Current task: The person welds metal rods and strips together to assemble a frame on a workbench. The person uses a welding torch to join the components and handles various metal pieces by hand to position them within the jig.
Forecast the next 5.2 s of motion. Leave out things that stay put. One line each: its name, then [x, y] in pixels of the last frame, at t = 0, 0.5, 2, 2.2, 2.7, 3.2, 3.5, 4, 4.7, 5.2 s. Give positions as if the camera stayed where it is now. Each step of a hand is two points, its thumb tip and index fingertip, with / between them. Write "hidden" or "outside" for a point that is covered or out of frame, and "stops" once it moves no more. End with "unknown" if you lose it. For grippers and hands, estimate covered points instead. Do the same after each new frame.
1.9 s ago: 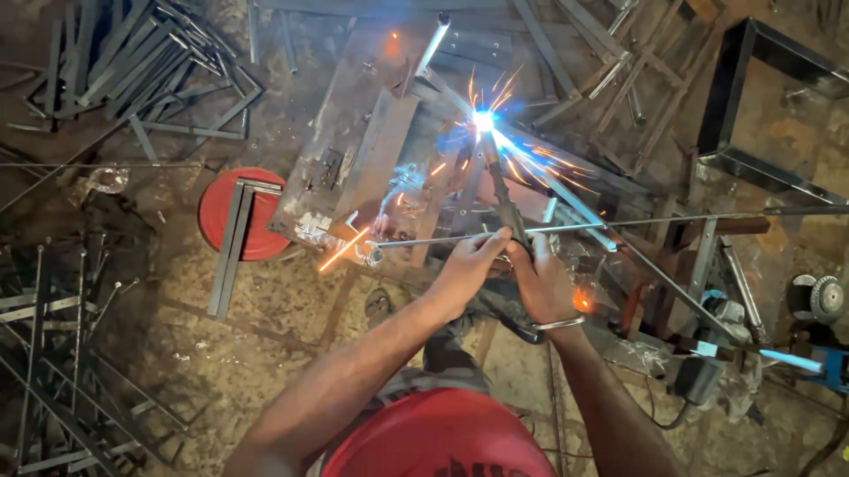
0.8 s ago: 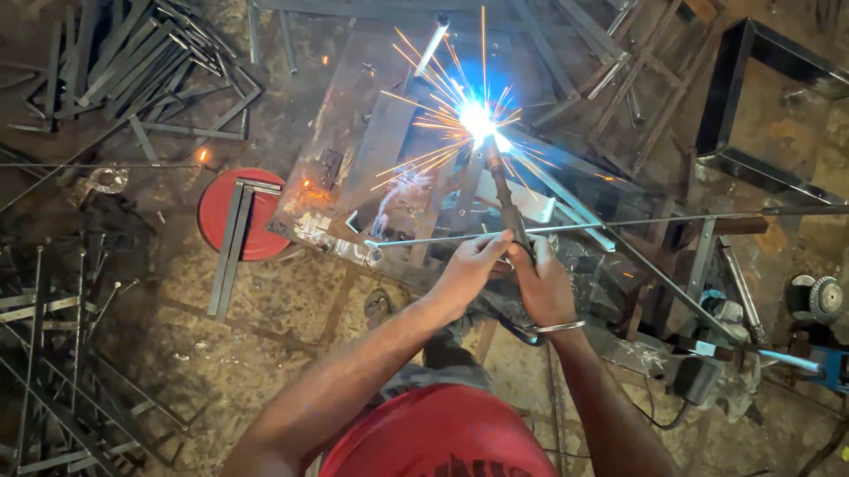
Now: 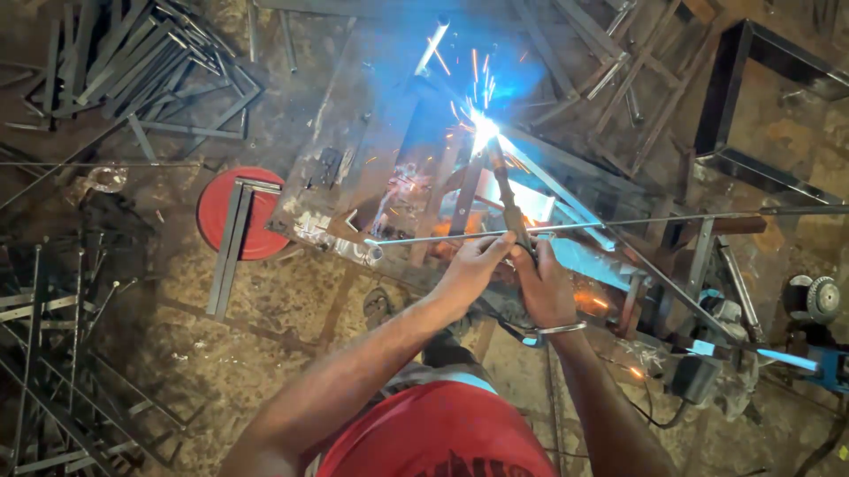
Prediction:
welding torch with black handle and hose: [516, 224] [516, 224] [554, 255] [551, 254] [609, 212] [542, 141] [500, 96] [490, 109] [472, 116] [468, 128]
X-shaped metal rod frame with tube ends: [590, 225] [590, 225] [590, 225] [590, 225] [517, 178] [524, 131] [534, 133] [548, 126] stops
left hand: [509, 236]/[524, 250] [510, 236]/[525, 251] [440, 263]/[447, 277] [364, 254]/[369, 264] [280, 190]/[259, 200] [280, 171]/[264, 176] [269, 171]/[255, 173] [267, 167]/[257, 172] [256, 164]/[253, 170] [254, 161]/[250, 166]
right hand: [516, 248]/[524, 246] [516, 247]/[524, 245] [558, 279]/[550, 277] [555, 275]/[546, 282] [622, 215]/[597, 225] [553, 20]/[576, 64] [500, 85]/[535, 102] [471, 100]/[507, 119] [458, 105]/[496, 128] [462, 117]/[501, 138]

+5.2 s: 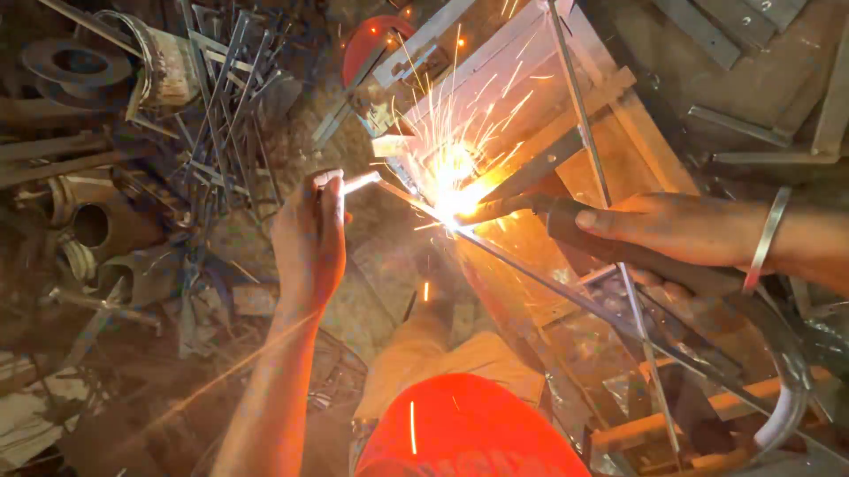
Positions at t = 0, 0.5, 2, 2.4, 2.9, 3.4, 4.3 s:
welding torch with black handle and hose: [594, 233] [595, 245] [612, 247] [613, 249] [621, 257] [614, 255] outside
X-shaped metal rod frame with tube ends: [645, 339] [642, 345] [654, 338] [655, 340] [655, 344] [641, 334] [624, 273]
left hand: [333, 184]/[339, 179] [338, 191]/[339, 184] [329, 195]/[329, 191] [328, 194]/[329, 192] [331, 189]/[331, 186] [325, 182]/[328, 180] [317, 181]/[317, 171]
right hand: [587, 221]/[637, 264] [582, 230]/[621, 271] [596, 232]/[643, 278] [602, 234]/[641, 275] [613, 240]/[651, 282] [603, 241]/[640, 283] outside/[819, 388]

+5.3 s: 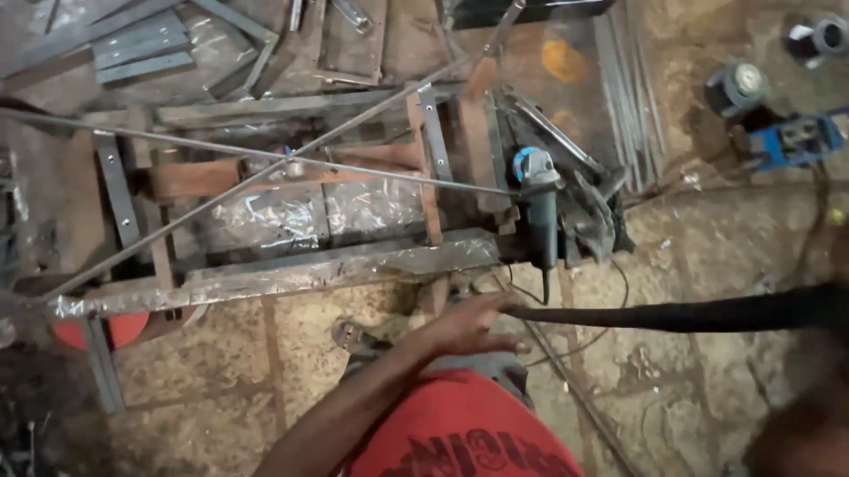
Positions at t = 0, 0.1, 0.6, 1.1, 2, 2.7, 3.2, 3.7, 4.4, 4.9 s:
welding torch with black handle and hose: hidden hidden [651, 48] [606, 66] [591, 68] [591, 64] [588, 63] [588, 65] [588, 69] [600, 67]
X-shaped metal rod frame with tube ends: [291, 158] [291, 158] [291, 158] [300, 155] [305, 142] [307, 134] [302, 135] [310, 130] [317, 120] [333, 111]
left hand: [521, 347]/[526, 301] [544, 312]/[542, 291] [595, 222]/[582, 238] [603, 183]/[593, 194] [602, 169]/[602, 200] [603, 164]/[600, 195] [597, 171]/[597, 212] [595, 169]/[597, 206] [593, 168]/[598, 206] [601, 167]/[603, 206]

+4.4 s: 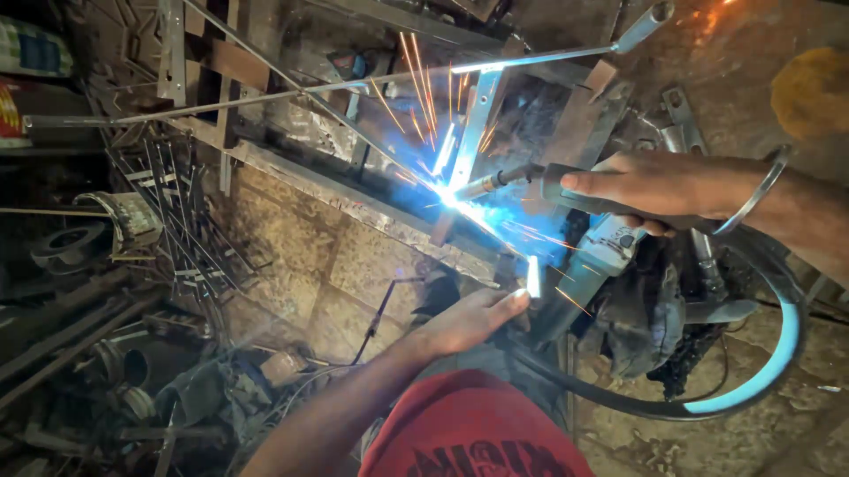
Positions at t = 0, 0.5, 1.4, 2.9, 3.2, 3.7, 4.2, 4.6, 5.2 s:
welding torch with black handle and hose: [581, 188] [591, 196] [591, 207] outside outside outside [730, 277] [707, 257] [707, 257]
X-shaped metal rod frame with tube ends: [302, 90] [312, 91] [314, 94] [342, 109] [342, 109] [342, 109] [342, 109] [342, 109] [382, 95]
left hand: [522, 297]/[522, 330] [528, 302]/[526, 333] [524, 305]/[523, 340] [515, 384]/[516, 370] [436, 324]/[439, 321] [350, 275]/[350, 278] [325, 266]/[322, 260] [258, 216]/[263, 199] [77, 120]/[38, 101]
right hand: [562, 185]/[610, 224] [568, 190]/[621, 232] [580, 201]/[621, 235] outside outside outside [743, 260]/[766, 265] [784, 338]/[764, 320] [686, 372]/[706, 347]

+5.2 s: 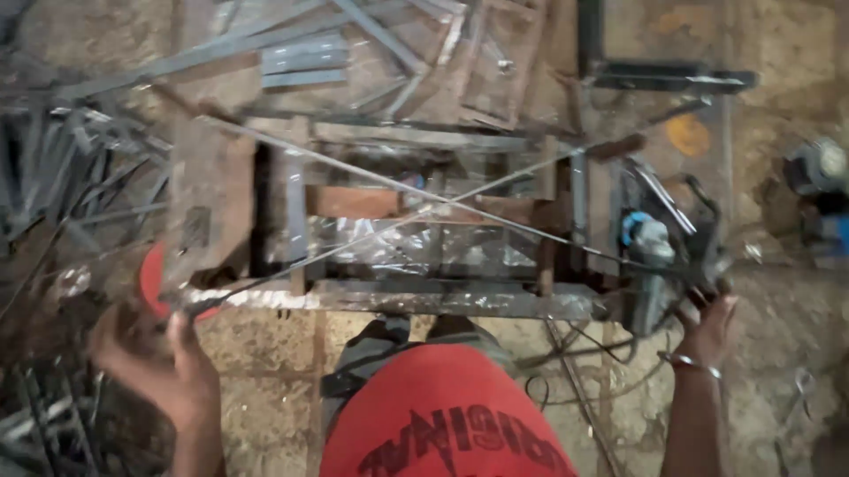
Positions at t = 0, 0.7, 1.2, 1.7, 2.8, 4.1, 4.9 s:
welding torch with black handle and hose: [711, 225] [707, 261] [733, 341] [542, 308] [453, 258] [474, 271] [476, 276]
X-shaped metal rod frame with tube ends: [447, 201] [425, 197] stops
left hand: [187, 314]/[122, 313] [434, 289]/[419, 255] [470, 284]/[455, 264] [455, 271]/[451, 261] [446, 260]/[467, 270] [447, 262]/[465, 271] [447, 263]/[465, 278]
right hand: [730, 298]/[720, 281] [683, 270]/[701, 280] [715, 330]/[726, 329] [563, 334]/[556, 339] [477, 288]/[468, 303] [481, 286]/[474, 296] [472, 286]/[466, 296]

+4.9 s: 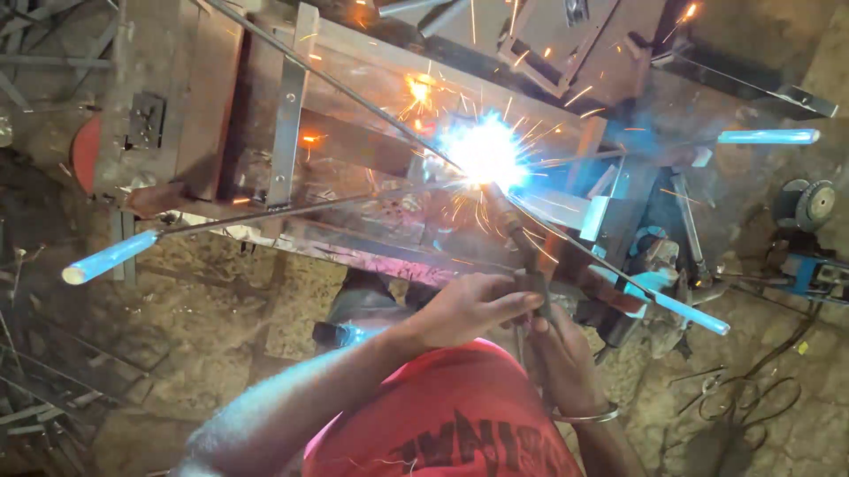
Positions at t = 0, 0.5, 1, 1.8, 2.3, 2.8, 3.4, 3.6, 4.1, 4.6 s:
welding torch with black handle and hose: [537, 298] [539, 302] [791, 409] [712, 185] [673, 174] [706, 142] stops
X-shaped metal rod frame with tube ends: [480, 175] [480, 175] [480, 175] [480, 175] [480, 175] [493, 114] [432, 90] [438, 95] [437, 83] [431, 73]
left hand: [532, 300]/[533, 307] [534, 304]/[534, 306] [524, 304]/[522, 303] [503, 331]/[491, 327] [475, 306]/[467, 306] [302, 255]/[308, 242] [46, 210]/outside [16, 180]/outside [10, 182]/outside [8, 174]/outside
right hand: [539, 317]/[518, 314] [543, 318]/[526, 312] [786, 453]/[740, 444] [704, 199]/[703, 200] [666, 198]/[680, 187] [720, 269]/[719, 243] [702, 193]/[686, 200] [693, 200]/[680, 203] [688, 196]/[674, 204] [683, 186]/[670, 191]

